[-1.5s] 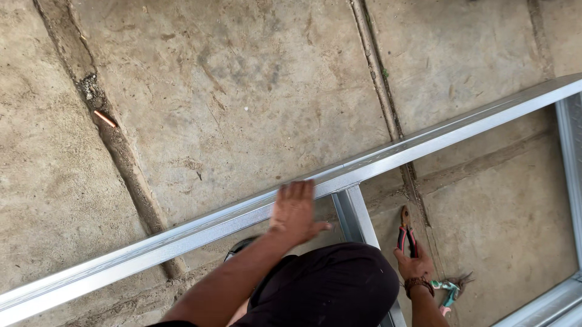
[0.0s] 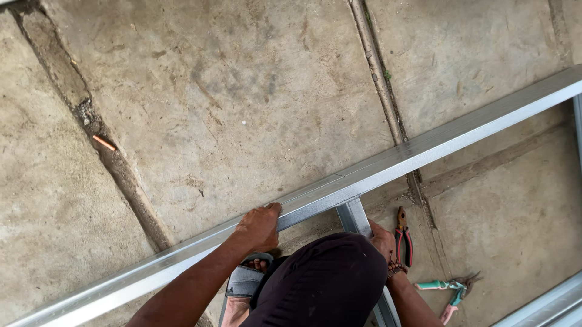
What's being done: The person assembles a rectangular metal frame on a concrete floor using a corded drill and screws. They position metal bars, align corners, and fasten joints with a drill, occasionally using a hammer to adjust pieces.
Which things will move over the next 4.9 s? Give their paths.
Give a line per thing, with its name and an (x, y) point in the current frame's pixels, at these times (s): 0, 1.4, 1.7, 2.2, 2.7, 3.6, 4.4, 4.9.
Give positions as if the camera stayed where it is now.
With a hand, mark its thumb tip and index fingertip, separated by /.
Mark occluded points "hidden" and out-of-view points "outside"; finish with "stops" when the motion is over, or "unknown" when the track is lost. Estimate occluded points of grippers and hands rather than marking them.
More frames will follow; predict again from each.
short metal crossbar: (384, 304) (400, 312) (395, 312) (411, 326) outside (396, 314) stops
left hand: (268, 234)/(274, 215) outside/(443, 322) outside outside outside (419, 162)/(412, 131) (353, 154)/(322, 142) (347, 150)/(328, 141)
right hand: (359, 233)/(365, 213) outside outside outside outside outside outside outside

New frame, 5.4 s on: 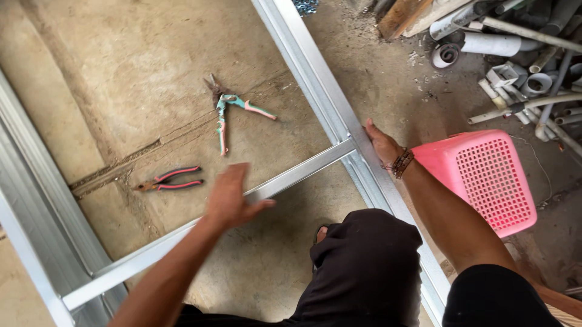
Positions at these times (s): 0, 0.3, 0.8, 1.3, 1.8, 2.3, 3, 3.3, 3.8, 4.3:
short metal crossbar: (209, 225) (218, 217) (227, 217) (220, 218) (218, 219) (218, 218) (242, 201) stops
small metal screw: hidden hidden hidden hidden hidden hidden hidden hidden (327, 37) (333, 62)
left hand: (268, 203)/(246, 163) (329, 180)/(313, 151) (322, 181)/(317, 171) (327, 185)/(319, 178) (323, 178)/(314, 176) (328, 178)/(315, 166) (291, 171)/(249, 138) (292, 173)/(250, 141) (286, 93)/(282, 97) (338, 64)/(337, 65)
right hand: (368, 116)/(343, 129) (357, 131)/(351, 131) (351, 155)/(349, 139) (354, 163)/(349, 148) (348, 160)/(344, 145) (348, 159)/(343, 145) (299, 28)/(295, 10) (298, 32)/(296, 30) (324, 31)/(326, 28) (347, 65)/(352, 39)

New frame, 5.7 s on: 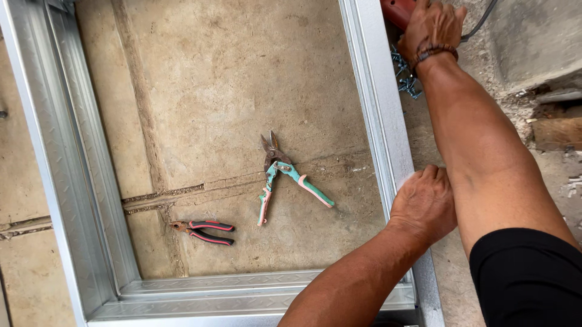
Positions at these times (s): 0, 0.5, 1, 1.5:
red corded drill: (400, 11) outside outside outside
left hand: (455, 194)/(444, 189) (444, 174)/(445, 166) (448, 153)/(447, 145) (436, 222)/(449, 233)
right hand: (406, 36)/outside (507, 134)/(552, 114) outside outside

